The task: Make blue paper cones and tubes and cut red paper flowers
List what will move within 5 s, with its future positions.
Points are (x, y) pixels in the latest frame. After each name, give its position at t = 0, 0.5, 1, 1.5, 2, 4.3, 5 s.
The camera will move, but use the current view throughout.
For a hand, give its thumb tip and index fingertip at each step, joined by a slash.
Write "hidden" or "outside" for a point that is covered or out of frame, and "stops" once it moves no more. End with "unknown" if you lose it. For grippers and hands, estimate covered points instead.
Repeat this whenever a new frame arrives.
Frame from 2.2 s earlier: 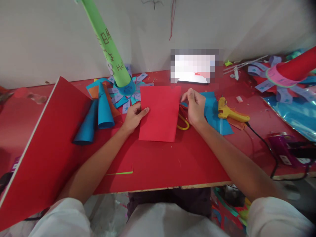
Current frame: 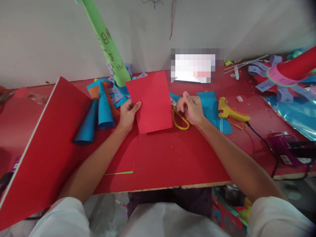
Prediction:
small red paper sheet: (151, 103) (153, 102) (149, 100) (150, 101) (150, 101) (149, 97) (156, 90)
left hand: (142, 103)/(141, 103) (143, 103)/(141, 102) (140, 101)/(138, 100) (141, 102)/(139, 101) (140, 101)/(139, 101) (139, 100)/(138, 98) (128, 93)/(140, 106)
right hand: (186, 92)/(181, 111) (172, 103)/(169, 118) (179, 97)/(178, 113) (170, 106)/(167, 121) (169, 108)/(175, 124) (168, 105)/(171, 109) (179, 95)/(178, 99)

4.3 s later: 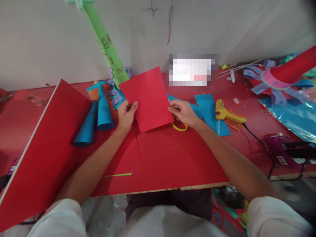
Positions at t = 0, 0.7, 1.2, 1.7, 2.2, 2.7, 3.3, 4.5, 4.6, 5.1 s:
small red paper sheet: (148, 99) (154, 93) (161, 137) (160, 140) (157, 143) (162, 138) (165, 129) (160, 131) (160, 142) (162, 139)
left hand: (138, 102)/(137, 100) (128, 96)/(139, 108) (147, 106)/(153, 113) (155, 122)/(155, 123) (156, 122)/(156, 124) (156, 122)/(156, 124) (155, 118)/(154, 118) unknown
right hand: (166, 107)/(170, 111) (177, 97)/(176, 101) (166, 115)/(166, 116) (164, 112)/(167, 116) (163, 116)/(163, 120) (166, 112)/(165, 116) (173, 103)/(176, 110) (174, 101)/(178, 108) (166, 108)/(171, 113) (166, 110)/(169, 115)

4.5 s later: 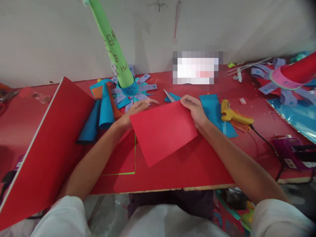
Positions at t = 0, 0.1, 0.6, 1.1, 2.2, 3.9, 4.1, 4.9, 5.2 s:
small red paper sheet: (164, 130) (164, 142) (166, 138) (168, 125) (177, 114) (173, 103) (174, 102) (168, 114) (168, 114)
right hand: (179, 100)/(183, 107) (171, 107)/(175, 112) (171, 109)/(173, 114) (184, 97)/(186, 103) (187, 96)/(182, 91) (185, 98)/(186, 90) unknown

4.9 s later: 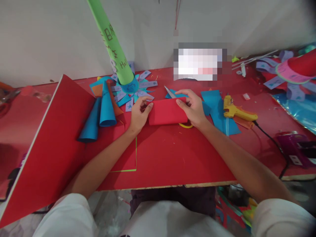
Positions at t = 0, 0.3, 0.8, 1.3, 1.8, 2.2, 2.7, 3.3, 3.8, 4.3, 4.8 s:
small red paper sheet: (168, 111) (168, 111) (168, 112) (168, 111) (167, 110) (168, 111) (166, 111) (165, 117) (166, 132) (170, 116) (170, 110)
left hand: (154, 103)/(152, 100) (153, 103)/(151, 101) (151, 102)/(149, 102) (151, 102)/(148, 102) (151, 102)/(149, 101) (151, 101)/(150, 102) (151, 101)/(148, 101) (154, 108)/(156, 107) (159, 117)/(165, 119) (155, 111)/(157, 105) (155, 105)/(152, 103)
right hand: (175, 100)/(174, 96) (176, 100)/(174, 99) (177, 100)/(175, 100) (177, 99)/(175, 99) (177, 99)/(176, 99) (177, 98)/(176, 98) (177, 99)/(176, 101) (172, 103)/(172, 106) (164, 123)/(171, 125) (170, 109)/(183, 114) (173, 104)/(187, 110)

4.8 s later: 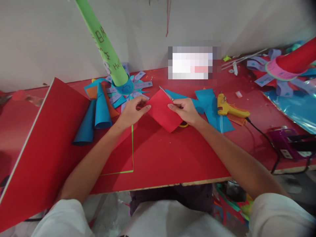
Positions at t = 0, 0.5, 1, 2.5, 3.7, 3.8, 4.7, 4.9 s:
right hand: (167, 104)/(181, 110) (170, 102)/(182, 109) (168, 103)/(181, 110) (169, 102)/(181, 109) (170, 102)/(175, 110) (170, 102)/(175, 110) (169, 101)/(181, 109) (169, 101)/(181, 108)

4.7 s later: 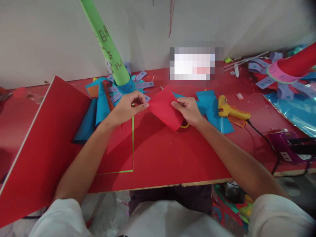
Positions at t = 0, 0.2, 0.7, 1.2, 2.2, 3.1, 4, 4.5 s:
left hand: (150, 104)/(143, 105) (149, 104)/(143, 105) (150, 107)/(144, 107) (149, 109)/(142, 109) (154, 100)/(149, 110) (163, 113)/(155, 121) (164, 116)/(154, 125) (163, 116)/(153, 124)
right hand: (170, 101)/(182, 109) (170, 101)/(182, 109) (170, 102)/(183, 109) (170, 103)/(182, 110) (171, 102)/(183, 109) (169, 104)/(175, 112) (171, 101)/(181, 111) (170, 102)/(171, 108)

